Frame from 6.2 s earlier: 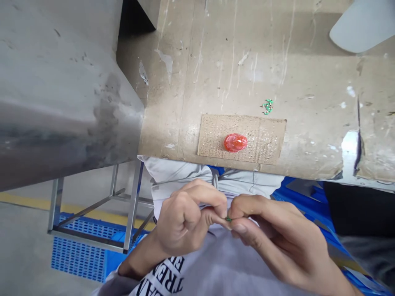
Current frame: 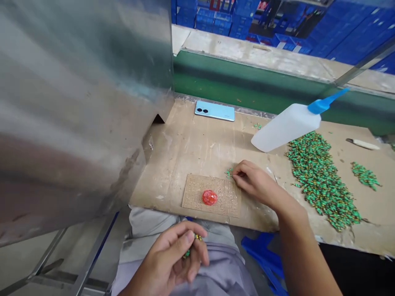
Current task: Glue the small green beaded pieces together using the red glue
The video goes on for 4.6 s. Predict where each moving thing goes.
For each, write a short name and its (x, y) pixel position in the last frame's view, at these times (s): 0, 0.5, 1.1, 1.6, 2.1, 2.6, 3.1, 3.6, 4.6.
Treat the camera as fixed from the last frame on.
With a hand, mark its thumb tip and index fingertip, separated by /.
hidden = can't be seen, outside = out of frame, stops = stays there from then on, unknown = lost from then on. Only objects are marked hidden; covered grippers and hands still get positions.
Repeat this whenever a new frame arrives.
bunch of green and gold beaded pieces: (190, 248) (197, 243) hidden hidden (185, 246) (190, 223) (182, 228) (184, 223) (191, 230)
tiny green bead piece: hidden hidden (212, 231) (208, 230) (208, 231) (219, 201) (215, 200) (213, 200) (239, 208)
left hand: (197, 231)/(204, 239) (218, 229)/(222, 252) (206, 233)/(215, 244) (203, 233)/(215, 239) (202, 233)/(218, 234) (198, 219)/(208, 216) (197, 217)/(204, 229) (195, 218)/(201, 213) (209, 224)/(218, 226)
right hand: (235, 174)/(234, 178) (225, 238)/(215, 237) (215, 231)/(209, 227) (211, 227)/(208, 230) (215, 235)/(208, 234) (223, 204)/(221, 209) (218, 202)/(218, 208) (217, 201)/(214, 206) (242, 210)/(243, 218)

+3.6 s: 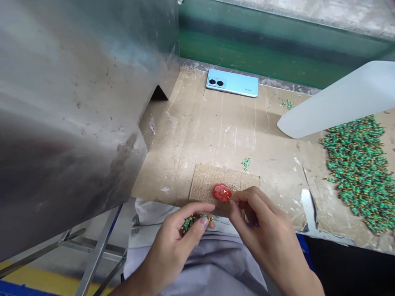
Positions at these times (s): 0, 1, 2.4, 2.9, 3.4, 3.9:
bunch of green and gold beaded pieces: (193, 221) (201, 230) (200, 230) (192, 231) (192, 230) (193, 236)
tiny green bead piece: (229, 198) (258, 205) (242, 231) (235, 254) (233, 255) (228, 240)
left hand: (206, 217)/(213, 210) (224, 225)/(234, 226) (219, 224)/(226, 227) (222, 235)/(220, 227) (220, 230)/(220, 226) (228, 245)/(227, 241)
right hand: (235, 200)/(231, 205) (262, 208)/(262, 217) (243, 235)/(245, 243) (239, 253)/(236, 259) (234, 253)/(231, 260) (227, 239)/(230, 247)

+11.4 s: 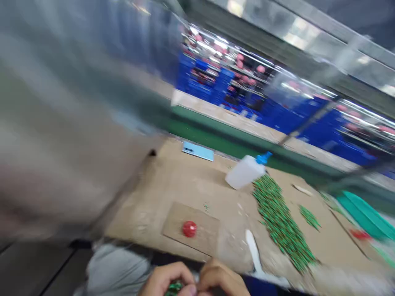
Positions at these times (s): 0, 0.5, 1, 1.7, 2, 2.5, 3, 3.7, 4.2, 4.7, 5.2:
bunch of green and gold beaded pieces: hidden hidden outside (165, 279) (165, 267) (166, 268) (168, 271) (190, 282) (190, 275) (182, 277) (182, 277)
tiny green bead piece: hidden hidden hidden (201, 230) (199, 230) (199, 230) (220, 241) (220, 259) (226, 263) (206, 273) (204, 279)
right hand: (181, 293)/(177, 271) outside outside (203, 232)/(202, 237) (201, 232)/(201, 237) (200, 231)/(199, 238) (223, 243)/(224, 251) (224, 262)/(223, 268) (228, 264)/(229, 272) (207, 273)/(208, 282) (204, 275)/(207, 291)

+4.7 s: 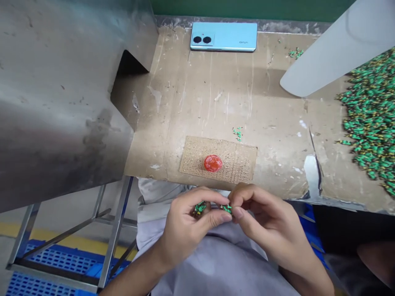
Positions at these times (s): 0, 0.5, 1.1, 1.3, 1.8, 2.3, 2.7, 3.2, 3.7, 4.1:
bunch of green and gold beaded pieces: (199, 210) (199, 209) (201, 209) (201, 211) (202, 215) (201, 218) (200, 215) (196, 220) (187, 222) (190, 216)
tiny green bead piece: (230, 207) (228, 212) (229, 216) (230, 218) (232, 215) (228, 214) (228, 213) (228, 216) (216, 222) (215, 218)
left hand: (234, 211)/(231, 205) (235, 216)/(229, 213) (240, 219)/(230, 218) (240, 219)/(232, 222) (241, 220)/(237, 213) (219, 213)/(231, 214) (222, 212)/(234, 213) (218, 215)/(231, 214) (207, 223)/(215, 230) (209, 222)/(217, 224)
right hand: (230, 208)/(233, 215) (228, 209)/(232, 221) (229, 213)/(231, 223) (232, 217)/(234, 226) (240, 219)/(237, 221) (240, 217)/(230, 222) (240, 218)/(232, 221) (237, 222)/(227, 225) (228, 230)/(216, 233) (225, 225)/(212, 226)

